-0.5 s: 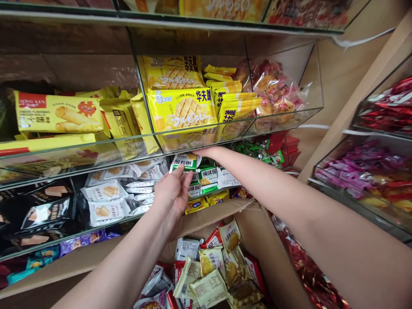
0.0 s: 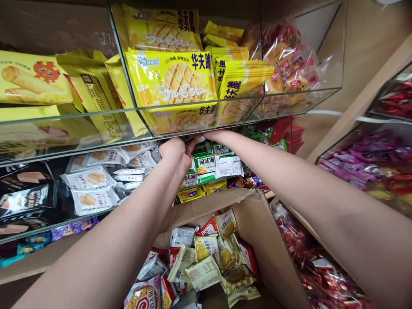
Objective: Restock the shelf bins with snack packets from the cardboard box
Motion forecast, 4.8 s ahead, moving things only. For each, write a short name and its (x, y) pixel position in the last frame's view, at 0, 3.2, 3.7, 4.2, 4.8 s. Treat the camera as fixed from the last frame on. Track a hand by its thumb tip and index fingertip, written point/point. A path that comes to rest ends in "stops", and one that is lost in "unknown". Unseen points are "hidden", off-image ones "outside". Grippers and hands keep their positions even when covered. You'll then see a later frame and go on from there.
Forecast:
left hand: (181, 135)/(175, 128) (190, 178)/(187, 173) stops
right hand: (189, 127)/(189, 129) (176, 126)/(177, 131) unknown

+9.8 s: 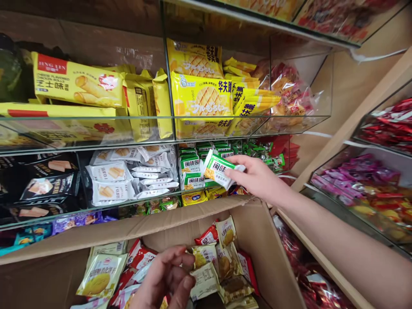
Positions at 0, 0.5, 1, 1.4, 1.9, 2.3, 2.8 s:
green and white snack packet: (219, 170) (192, 150) stops
pink round-cracker packet: outside outside outside outside (175, 284) (196, 266) (215, 249)
pale yellow biscuit packet: (102, 276) (102, 276) (108, 272) (100, 304) (114, 263) (120, 261) (120, 261)
right hand: (223, 175)/(219, 166) (194, 141)/(197, 133) unknown

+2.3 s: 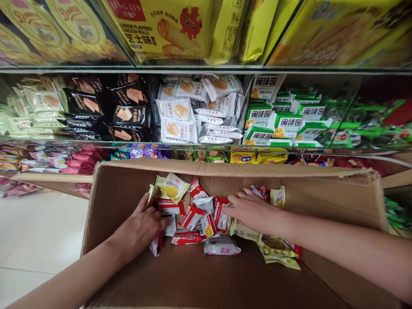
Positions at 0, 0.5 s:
pink round-cracker packet: (237, 211) (254, 204)
left hand: (155, 223)/(168, 225) (181, 241)/(202, 230)
right hand: (240, 210)/(229, 213) (224, 225)/(219, 222)

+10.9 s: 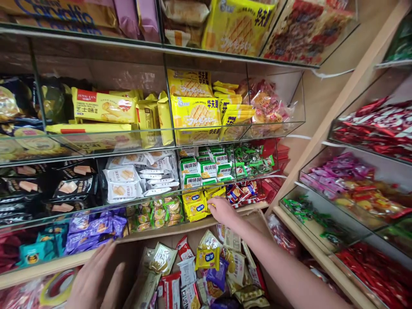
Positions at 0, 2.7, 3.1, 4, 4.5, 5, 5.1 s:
long yellow snack packet: (216, 192) (249, 221) (241, 261) (239, 242) (232, 241) (268, 277) (273, 277)
small yellow snack packet: (196, 206) (196, 206) (199, 198) (197, 200) (226, 200) (251, 226) (258, 227)
small yellow snack packet: hidden (199, 211) (199, 211) (199, 211) (200, 203) (200, 200) (200, 199)
left hand: (120, 268)/(117, 243) (188, 195)/(186, 198) (193, 197)/(189, 198) (183, 194)/(183, 194) (203, 203)/(204, 204) unknown
right hand: (210, 204)/(206, 204) (259, 203)/(260, 208) (252, 246)/(253, 253) (222, 214)/(221, 216) (223, 210)/(221, 206) (252, 238)/(248, 237) (257, 238)/(253, 237)

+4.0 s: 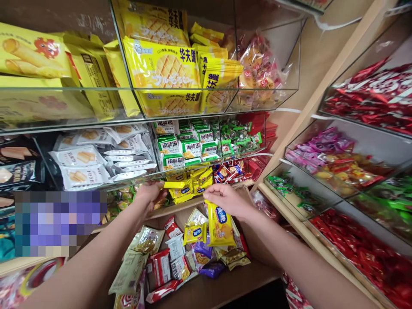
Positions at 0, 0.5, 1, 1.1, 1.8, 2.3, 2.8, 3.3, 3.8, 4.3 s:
long yellow snack packet: (220, 223) (213, 223) (248, 252) (253, 252) (250, 252) (248, 253) (241, 265) (258, 285) (263, 291) (264, 290)
small yellow snack packet: (175, 185) (207, 181) (233, 208) (240, 208) (230, 209) (228, 211) (203, 232) (170, 181) (178, 178) (183, 178)
small yellow snack packet: (182, 195) (181, 187) (182, 184) (183, 183) (180, 185) (183, 187) (181, 190) stops
left hand: (162, 179)/(163, 179) (184, 187)/(185, 188) unknown
right hand: (203, 197)/(203, 198) (203, 192)/(202, 189) (234, 218)/(230, 216) (238, 217)/(235, 215) (233, 216)/(229, 214) (230, 219)/(227, 217) (214, 240)/(209, 227) (231, 247)/(227, 242) (238, 251)/(234, 249) (240, 251)/(235, 251)

